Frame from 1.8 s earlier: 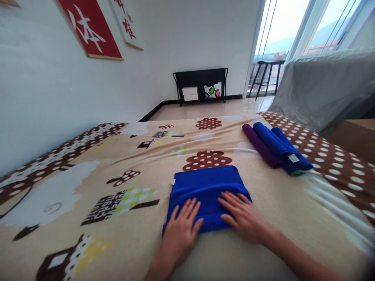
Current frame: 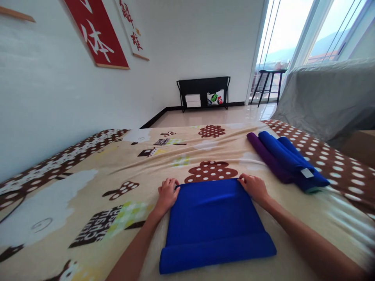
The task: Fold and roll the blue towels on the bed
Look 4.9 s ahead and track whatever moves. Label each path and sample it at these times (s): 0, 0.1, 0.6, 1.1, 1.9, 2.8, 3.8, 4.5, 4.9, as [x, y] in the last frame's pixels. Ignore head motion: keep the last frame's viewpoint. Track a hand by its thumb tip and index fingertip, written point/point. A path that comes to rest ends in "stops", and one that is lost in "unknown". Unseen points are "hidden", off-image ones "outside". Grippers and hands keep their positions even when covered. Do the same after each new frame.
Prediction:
left hand: [177, 187]/[179, 184] [183, 188]/[187, 182] [182, 199]/[186, 186] [169, 272]/[187, 250] [206, 253]/[210, 226] [195, 217]/[198, 196] [166, 251]/[180, 235] [191, 243]/[191, 220] [199, 233]/[198, 211]
right hand: [240, 179]/[239, 178] [235, 182]/[232, 177] [241, 189]/[236, 178] [271, 258]/[252, 241] [239, 250]/[230, 222] [235, 212]/[227, 192] [266, 240]/[250, 228] [244, 238]/[236, 216] [231, 232]/[224, 209]

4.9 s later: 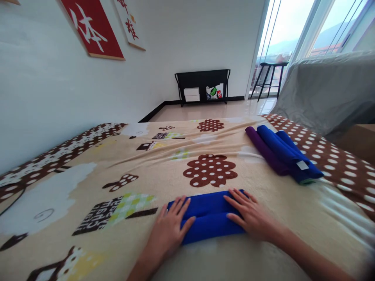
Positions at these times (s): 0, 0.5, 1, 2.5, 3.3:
blue towel with white tag: [208, 215] [210, 217] [210, 210] [236, 213] [313, 91]
left hand: [197, 221]/[196, 201] [178, 233]/[186, 215] [166, 238]/[179, 219] [194, 238]/[198, 220] [223, 222]/[219, 206]
right hand: [227, 219]/[222, 198] [244, 225]/[234, 204] [258, 222]/[247, 213] [281, 199]/[270, 179] [331, 67]/[330, 54]

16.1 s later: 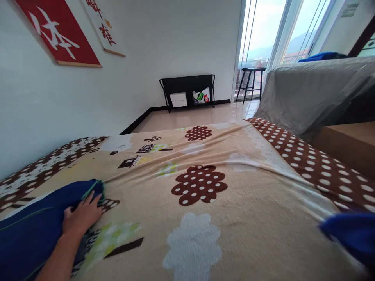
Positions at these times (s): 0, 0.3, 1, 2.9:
blue towel with white tag: hidden [264, 198] [225, 197] hidden

